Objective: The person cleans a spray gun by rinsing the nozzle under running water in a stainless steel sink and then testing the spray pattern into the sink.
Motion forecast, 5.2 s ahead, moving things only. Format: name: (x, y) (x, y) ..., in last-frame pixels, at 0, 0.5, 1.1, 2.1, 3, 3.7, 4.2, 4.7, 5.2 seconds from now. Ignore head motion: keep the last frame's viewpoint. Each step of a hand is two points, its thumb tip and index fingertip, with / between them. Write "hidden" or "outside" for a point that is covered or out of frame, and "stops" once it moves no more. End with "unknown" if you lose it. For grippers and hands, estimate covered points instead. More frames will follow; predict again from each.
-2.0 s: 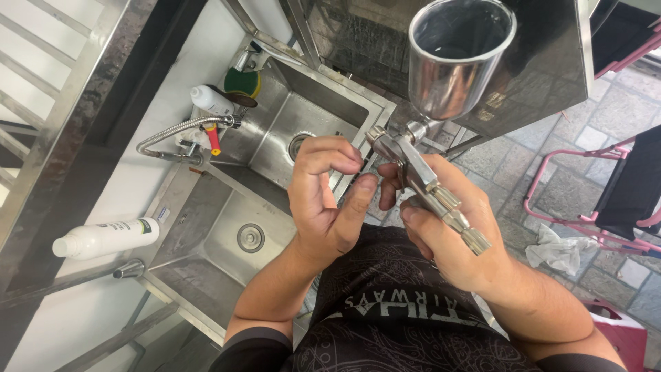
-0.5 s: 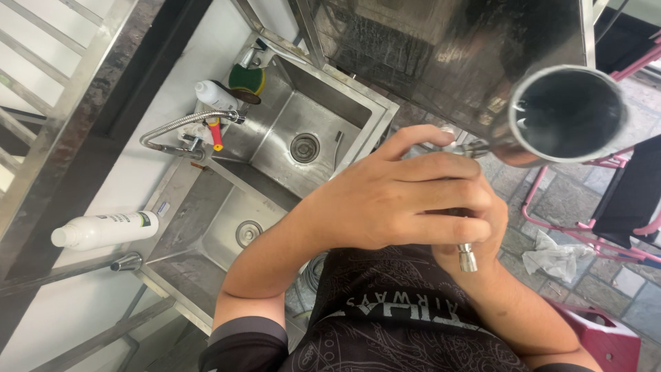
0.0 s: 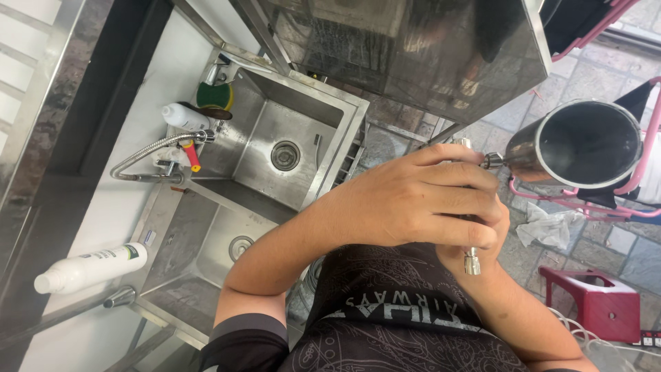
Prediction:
metal spray gun with side cup: (492, 161) (487, 158) (484, 156) (485, 158) (481, 158) (479, 157) (472, 162) (463, 164) (461, 165)
left hand: (469, 234)/(495, 241) (465, 232)/(488, 240) (468, 231)/(484, 231) (465, 228)/(493, 234) (466, 231)/(485, 233) (460, 230)/(481, 231) (457, 234)/(490, 232) (457, 244)/(484, 244) (457, 244)/(483, 236)
right hand: (434, 210)/(441, 184) (433, 203)/(445, 178) (432, 203)/(450, 183) (433, 202)/(445, 180) (430, 200)/(441, 182) (431, 199)/(440, 184) (429, 209)/(436, 194) (426, 215)/(431, 199) (428, 217)/(433, 202)

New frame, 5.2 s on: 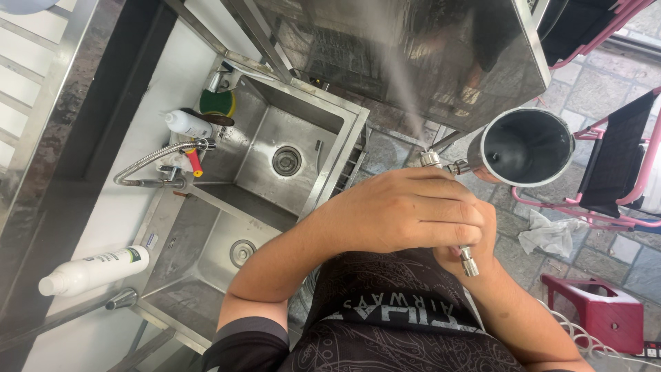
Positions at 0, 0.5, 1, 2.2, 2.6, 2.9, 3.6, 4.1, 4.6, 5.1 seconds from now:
metal spray gun with side cup: (460, 167) (439, 187) (440, 183) (466, 174) (469, 172) (473, 170) (473, 171) (472, 170) stops
left hand: (456, 245)/(481, 237) (409, 157)/(422, 144) (394, 127)/(420, 119) (458, 249)/(476, 235) (461, 252)/(476, 237) (458, 243)/(474, 241) (457, 243)/(485, 244) (456, 243)/(478, 240) stops
right hand: (428, 219)/(432, 204) (410, 216)/(422, 216) (412, 213)/(423, 214) (426, 210)/(439, 193) (425, 216)/(438, 203) (427, 211)/(445, 201) (426, 209)/(440, 196) (426, 211)/(442, 196) (426, 209)/(440, 197) (428, 216)/(440, 201)

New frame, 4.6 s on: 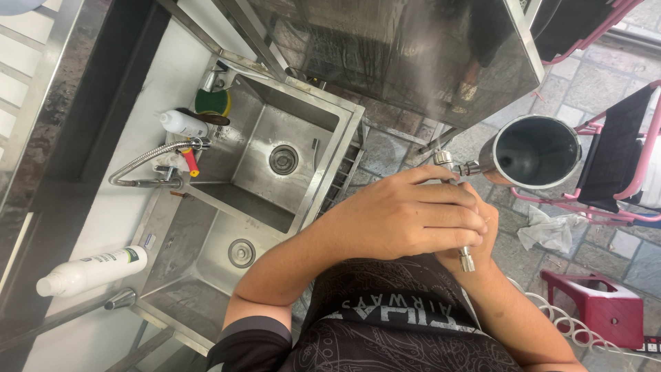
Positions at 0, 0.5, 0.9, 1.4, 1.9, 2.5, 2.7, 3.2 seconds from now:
metal spray gun with side cup: (468, 169) (466, 169) (464, 168) (465, 168) (465, 168) (464, 167) (462, 170) (430, 191)
left hand: (460, 241)/(478, 242) (458, 241)/(479, 239) (457, 241)/(477, 239) (458, 241)/(473, 233) (455, 243)/(476, 249) (452, 241)/(472, 244) (431, 176)/(444, 164) (334, 45)/(372, 43)
right hand: (424, 208)/(438, 196) (427, 215)/(438, 201) (427, 215)/(436, 198) (430, 212)/(437, 193) (426, 215)/(436, 196) (424, 217)/(434, 198) (428, 194)/(438, 196) (410, 220)/(415, 215)

